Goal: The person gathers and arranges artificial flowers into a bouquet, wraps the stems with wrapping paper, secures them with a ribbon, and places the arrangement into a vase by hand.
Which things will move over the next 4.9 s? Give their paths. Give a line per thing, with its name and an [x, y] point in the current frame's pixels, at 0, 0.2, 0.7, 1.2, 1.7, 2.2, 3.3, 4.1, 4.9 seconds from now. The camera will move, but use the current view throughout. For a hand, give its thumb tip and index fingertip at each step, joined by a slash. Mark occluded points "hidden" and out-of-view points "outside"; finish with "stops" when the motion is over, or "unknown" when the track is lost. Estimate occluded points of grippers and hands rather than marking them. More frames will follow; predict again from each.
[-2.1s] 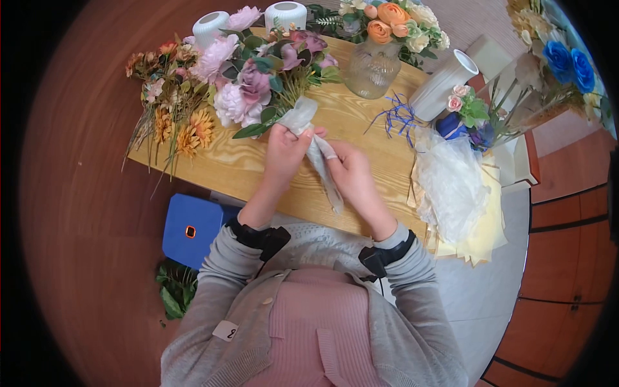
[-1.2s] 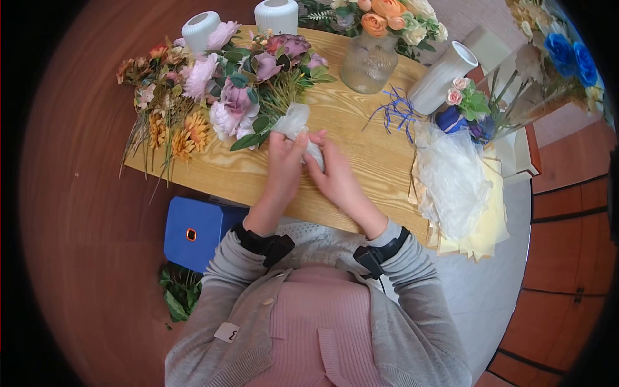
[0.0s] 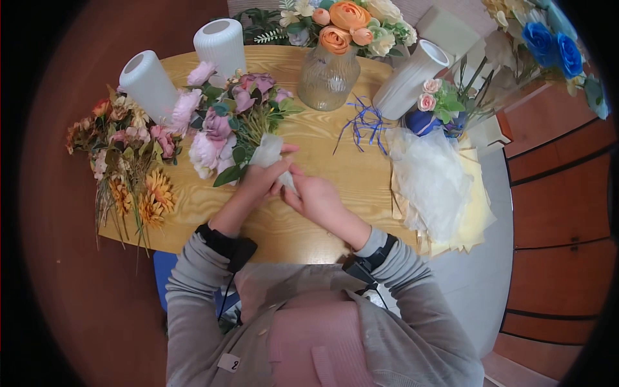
pink, purple and white bouquet with paper-wrapped stems: [246, 126] [234, 123] [238, 123] [238, 123] [234, 123] [233, 124] [223, 125] [227, 127] [213, 134]
thin blue ribbon: [345, 129] [345, 129] [329, 139] [338, 141] [314, 119] [317, 115] [296, 165] [298, 163] [274, 164]
left hand: [288, 158]/[292, 150] [276, 147]/[281, 147] [278, 150]/[281, 151] [280, 150]/[285, 147] [277, 151]/[283, 134] [273, 145]/[286, 154] [261, 145]/[274, 145] [276, 149]/[278, 149] [258, 139]/[263, 137]
right hand: [290, 189]/[296, 183] [312, 160]/[313, 151] [323, 160]/[326, 157] [347, 143]/[338, 140] [347, 135]/[343, 136] [359, 137]/[350, 139] [338, 150]/[340, 152] [363, 113]/[354, 115] [274, 219]/[272, 219]

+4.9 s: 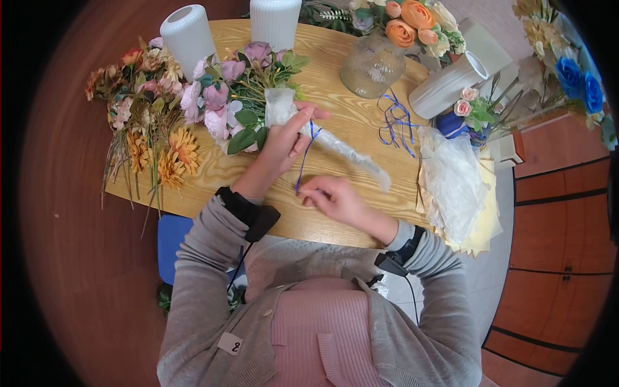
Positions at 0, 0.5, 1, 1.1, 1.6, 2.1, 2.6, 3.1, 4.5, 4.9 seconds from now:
pink, purple and white bouquet with paper-wrapped stems: [255, 97] [266, 93] [259, 95] [260, 95] [293, 96] [281, 108] [276, 111] stops
thin blue ribbon: [314, 137] [331, 147] [318, 140] [320, 140] [322, 173] [322, 180] [320, 181] [319, 183] [311, 168] [308, 167]
left hand: [306, 109]/[310, 108] [316, 120]/[322, 122] [308, 112]/[311, 114] [309, 112]/[311, 115] [329, 148]/[325, 152] [301, 169]/[301, 168] [308, 199]/[305, 185] [297, 185]/[291, 180] [304, 185]/[302, 176] [283, 181]/[282, 173]
right hand: [307, 192]/[305, 192] [379, 115]/[376, 120] [308, 179]/[305, 176] [315, 181]/[313, 176] [335, 190]/[329, 187] [343, 149]/[337, 149] [342, 147]/[337, 147] [335, 153]/[332, 150] [323, 170]/[322, 161] [328, 155]/[325, 151]

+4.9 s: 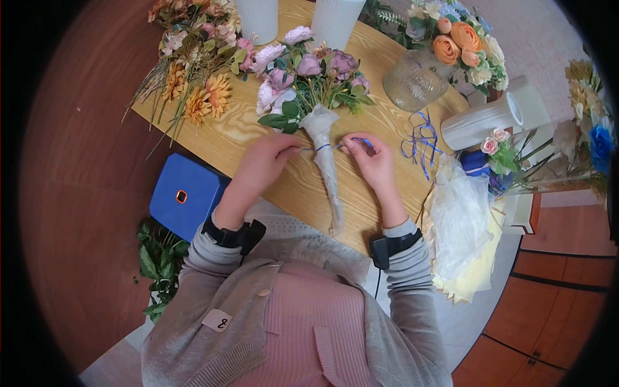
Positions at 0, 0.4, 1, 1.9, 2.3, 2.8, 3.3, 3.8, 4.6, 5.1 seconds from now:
left hand: [295, 151]/[298, 144] [284, 154]/[286, 150] [286, 152]/[283, 145] [316, 123]/[312, 119] [319, 119]/[319, 111] [323, 124]/[325, 117] [314, 139]/[316, 126] [315, 133]/[326, 127] [316, 131]/[320, 128] [318, 138]/[320, 137]
right hand: [346, 144]/[345, 140] [360, 135]/[358, 134] [353, 134]/[354, 131] [330, 140]/[331, 132] [328, 140]/[328, 133] [330, 139]/[328, 134] [331, 135]/[326, 134] [334, 145]/[332, 134] stops

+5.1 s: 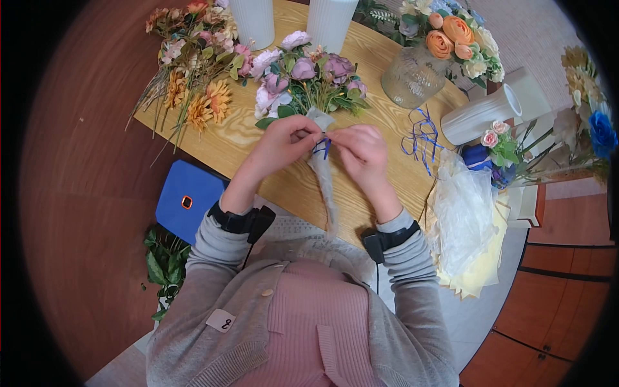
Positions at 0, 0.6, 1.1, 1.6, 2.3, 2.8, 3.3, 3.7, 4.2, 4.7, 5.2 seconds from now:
thin blue ribbon: [323, 144] [319, 143] [320, 143] [321, 145] [321, 148] [313, 152] stops
left hand: [318, 140]/[321, 139] [299, 141]/[299, 143] [270, 150]/[269, 154] [273, 156]/[277, 149] [300, 153]/[297, 149] [300, 156]/[302, 153] [304, 155]/[309, 145] [300, 159]/[312, 145] [300, 162]/[311, 148] [309, 161]/[311, 146] [310, 159]/[312, 143]
right hand: [337, 145]/[333, 138] [342, 137]/[342, 137] [360, 129]/[365, 125] [364, 126]/[369, 119] [340, 153]/[341, 149] [339, 159]/[340, 153] [321, 154]/[325, 146] [320, 155]/[324, 146] stops

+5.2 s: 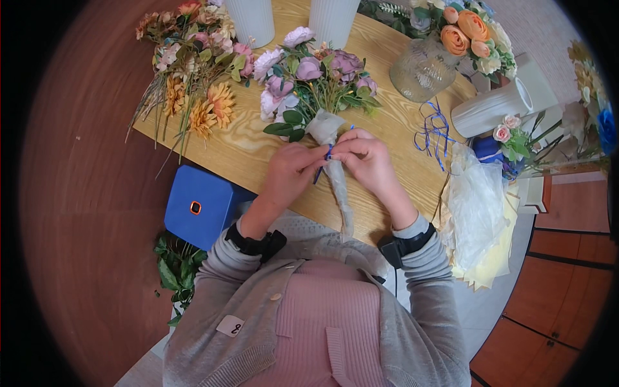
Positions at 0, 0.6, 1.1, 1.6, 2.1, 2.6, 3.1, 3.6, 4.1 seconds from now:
left hand: [325, 164]/[327, 147] [312, 156]/[327, 144] [321, 158]/[327, 149] [317, 165]/[315, 156] [319, 164]/[316, 154] [318, 157]/[315, 152] [313, 157]/[310, 157] [314, 160]/[309, 160] [308, 147]/[306, 145]
right hand: [337, 156]/[335, 150] [335, 159]/[334, 151] [336, 158]/[337, 151] [339, 159]/[339, 156] [338, 162]/[338, 158] [338, 163]/[338, 160] [341, 165]/[345, 161] [342, 167]/[348, 163] [342, 159]/[342, 162]

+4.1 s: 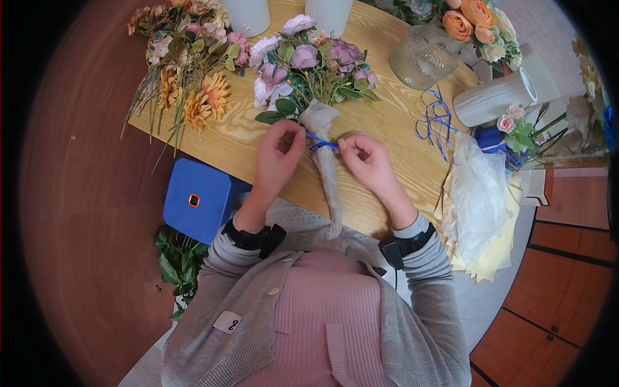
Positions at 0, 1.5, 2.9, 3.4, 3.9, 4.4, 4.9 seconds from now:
pink, purple and white bouquet with paper-wrapped stems: [311, 82] [311, 82] [313, 80] [322, 62] [296, 68] [200, 3] hidden
thin blue ribbon: [323, 143] [321, 147] [328, 151] [327, 172] hidden hidden hidden
left hand: [305, 136]/[303, 134] [311, 149]/[308, 141] [320, 141]/[320, 130] [328, 157]/[315, 117] [269, 169]/[276, 145] [225, 33]/[231, 23] unknown
right hand: [341, 148]/[341, 151] [341, 151]/[344, 146] [320, 180]/[325, 173] [307, 183]/[322, 164] [306, 164]/[311, 144] [297, 99]/[309, 76] [326, 3]/outside

